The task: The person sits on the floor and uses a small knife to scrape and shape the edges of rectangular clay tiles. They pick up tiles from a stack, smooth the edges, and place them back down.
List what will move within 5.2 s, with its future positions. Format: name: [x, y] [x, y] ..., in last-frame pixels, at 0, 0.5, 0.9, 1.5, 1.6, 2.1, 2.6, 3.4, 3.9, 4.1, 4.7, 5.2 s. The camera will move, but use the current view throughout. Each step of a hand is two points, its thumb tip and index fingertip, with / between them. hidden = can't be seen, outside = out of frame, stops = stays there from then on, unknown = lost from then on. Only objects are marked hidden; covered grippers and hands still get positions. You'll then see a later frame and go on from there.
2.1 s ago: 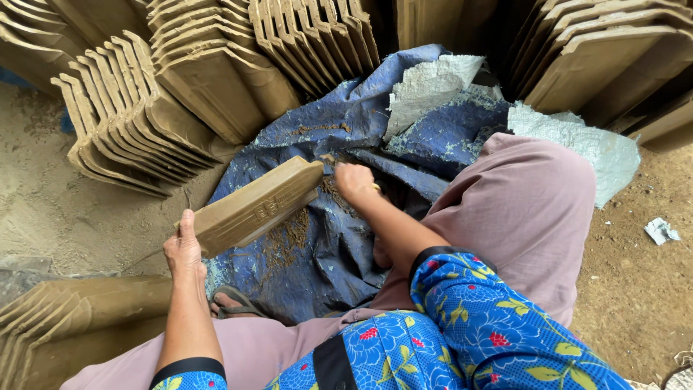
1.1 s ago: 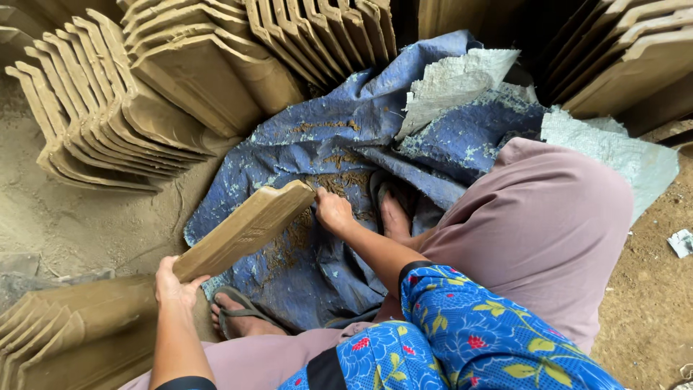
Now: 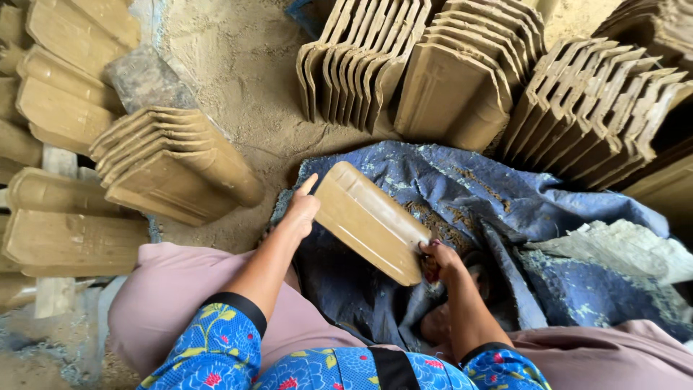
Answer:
clay roof tile: [368, 223] [368, 210] [370, 206] [366, 188] [365, 188] [363, 186] [380, 183] [372, 179] [363, 186] [360, 205] [363, 201] [307, 205]
small knife with cloth-wrapped handle: [429, 258] [432, 185] [405, 179] [389, 177] [381, 182] [373, 180] [424, 158] [435, 161] [433, 150] [420, 171] [395, 210] [396, 216]
left hand: [323, 210]/[320, 173] [317, 212]/[315, 210] [357, 192]/[354, 188] [350, 187]/[354, 177] [352, 187]/[355, 177] [348, 183]/[348, 177] [360, 184]/[360, 177] [338, 204]/[330, 168] [324, 163]/[310, 145] [307, 171]/[301, 182] [343, 192]/[346, 176] [271, 206]/[290, 201]
right hand: [420, 245]/[427, 249] [403, 197]/[416, 201] [387, 193]/[397, 196] [384, 181]/[386, 191] [375, 189]/[377, 201] [373, 187]/[381, 191] [431, 176]/[431, 176] [414, 159]/[421, 162] [415, 149]/[425, 164] [403, 180]/[402, 162] [388, 196]/[385, 191] [375, 210]/[373, 203]

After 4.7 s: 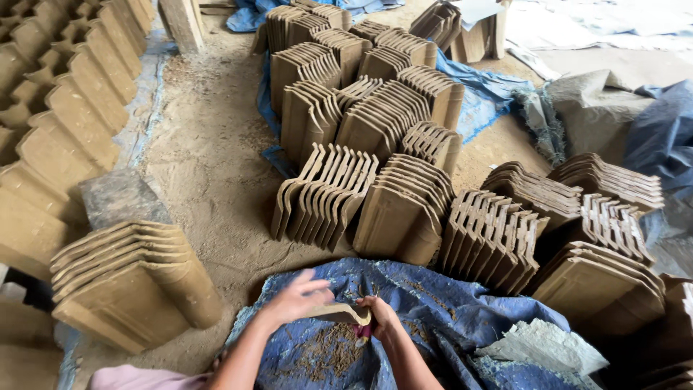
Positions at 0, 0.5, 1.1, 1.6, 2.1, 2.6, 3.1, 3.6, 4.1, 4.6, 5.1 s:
clay roof tile: [334, 313] [284, 316] [149, 310] [146, 310] [138, 306] stops
clay roof tile: [285, 198] [285, 198] [285, 198] [285, 198] [285, 198] [300, 191] [294, 197] [269, 200] [269, 234] [326, 326] [360, 337]
small knife with cloth-wrapped handle: [366, 320] [371, 321] [406, 340] [407, 326] [372, 280] [313, 173] [296, 164] [264, 189] [281, 225] [346, 297] [406, 299]
left hand: [335, 294]/[332, 283] [255, 314]/[274, 309] [148, 302]/[151, 284] [150, 274]/[140, 260] [240, 222]/[250, 211] [298, 187]/[293, 177] [289, 183]/[294, 185] [236, 192]/[230, 166] [253, 212]/[259, 202] [315, 305]/[327, 290] [358, 322]/[367, 292]
right hand: [359, 305]/[356, 301] [353, 316]/[350, 310] [388, 344]/[380, 343] [392, 333]/[384, 333] [369, 280]/[366, 290] [308, 175]/[309, 176] [294, 169]/[304, 173] [265, 192]/[272, 190] [283, 227]/[281, 214] [343, 296]/[346, 291] [391, 313]/[400, 294]

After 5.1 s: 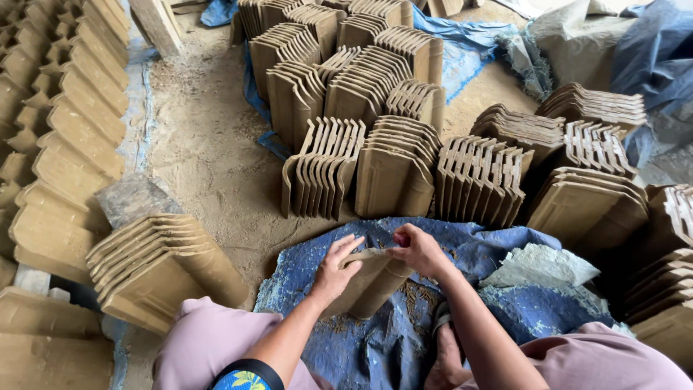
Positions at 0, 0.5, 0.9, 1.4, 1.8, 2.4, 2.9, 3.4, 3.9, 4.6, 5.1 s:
clay roof tile: [366, 282] [361, 284] [365, 289] [371, 294] [378, 291] [368, 291] [380, 283] stops
small knife with cloth-wrapped handle: [401, 241] [370, 254] [374, 253] [389, 248] [393, 258] [383, 258] [416, 258] [383, 273] [409, 254] [389, 259] [411, 250]
left hand: [360, 266]/[364, 239] [369, 248]/[367, 254] [373, 252]/[375, 248] [393, 274]/[383, 246] [393, 268]/[392, 260] [382, 260]/[380, 260] [381, 272]/[375, 242] [376, 282]/[383, 250] [383, 285]/[387, 253] [376, 284]/[370, 246] [378, 284]/[370, 244]
right hand: [389, 254]/[394, 238] [381, 258]/[380, 249] [390, 253]/[385, 238] [383, 254]/[385, 255] [394, 250]/[394, 274] [391, 255]/[394, 255] [402, 267]/[402, 270] [391, 286]/[394, 284] [417, 268]/[418, 268] [402, 273]/[401, 270] [417, 262]/[419, 264]

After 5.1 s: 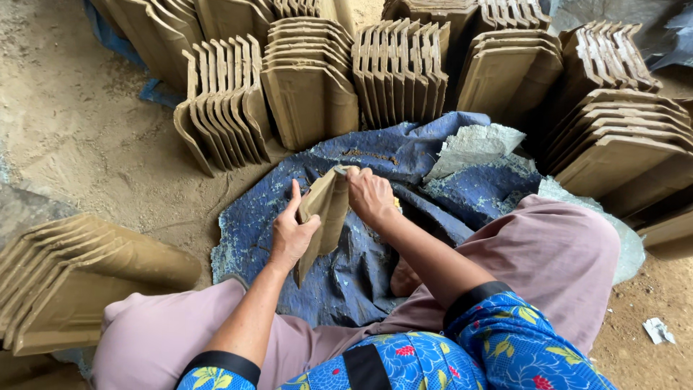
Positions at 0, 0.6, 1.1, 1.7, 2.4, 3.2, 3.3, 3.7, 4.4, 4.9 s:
clay roof tile: [323, 220] [315, 219] [315, 214] [311, 221] [299, 217] [285, 221] stops
small knife with cloth-wrapped handle: [344, 171] [331, 181] [302, 202] [290, 211] [316, 200] [301, 211] [303, 216] [275, 220] [280, 221] [299, 228]
left hand: [316, 220]/[295, 180] [295, 216]/[274, 189] [284, 215]/[268, 183] [282, 208]/[262, 186] [260, 193]/[247, 182] [251, 210]/[240, 195] [250, 214]/[239, 197] [254, 218]/[244, 196] stops
right hand: [353, 182]/[356, 183] [331, 183]/[328, 202] [302, 202]/[307, 226] [292, 210]/[309, 232] [318, 204]/[322, 221] [302, 209]/[297, 229] [303, 210]/[295, 230] [276, 222]/[280, 233] [282, 222]/[285, 231] [300, 231]/[302, 240]

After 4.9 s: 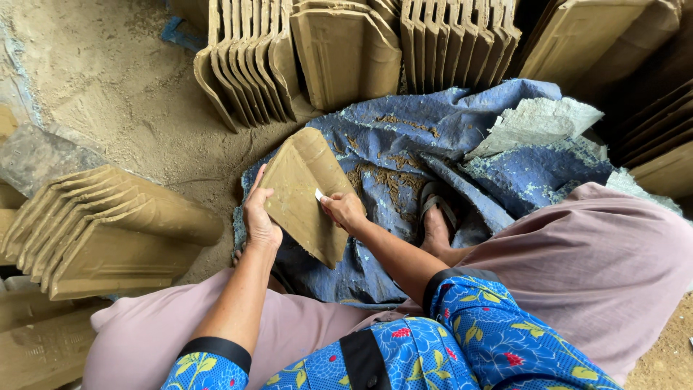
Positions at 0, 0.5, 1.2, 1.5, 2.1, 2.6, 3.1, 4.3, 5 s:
small knife with cloth-wrapped handle: [321, 197] [304, 191] [312, 188] [325, 198] [319, 189] [321, 197] [297, 193] [301, 186] [300, 196]
right hand: [321, 201]/[323, 211] [306, 192]/[309, 204] [312, 191]/[314, 203] [327, 201]/[329, 213] [320, 192]/[322, 204] [321, 200]/[321, 212] [298, 194]/[299, 204] [305, 189]/[307, 202] [304, 199]/[304, 212]

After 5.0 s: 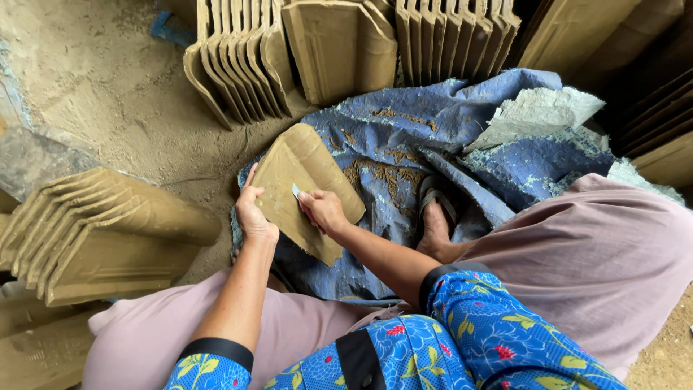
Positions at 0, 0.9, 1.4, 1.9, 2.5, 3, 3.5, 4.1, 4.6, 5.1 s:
clay roof tile: [303, 193] [298, 192] [301, 191] [310, 184] [311, 186] [322, 191] [325, 188] [310, 202] [301, 203] [297, 203]
small knife with cloth-wrapped handle: [298, 194] [339, 185] [347, 190] [323, 178] [349, 167] [325, 123] [333, 112] [356, 181] [357, 194] [379, 178]
left hand: [266, 191]/[256, 162] [259, 190]/[249, 164] [258, 178]/[249, 162] [272, 169]/[261, 151] [271, 174]/[258, 154] [296, 175]/[284, 145] [307, 167]/[296, 137] [311, 198]/[312, 188] [322, 193]/[319, 178] [334, 197]/[315, 188]
right hand: [302, 198]/[303, 210] [337, 191]/[337, 200] [346, 193]/[347, 203] [322, 180]/[329, 185] [341, 163]/[348, 169] [332, 136]/[339, 135] [343, 128]/[345, 125] [361, 188]/[355, 172] [358, 203]/[367, 209] [377, 181]/[384, 184]

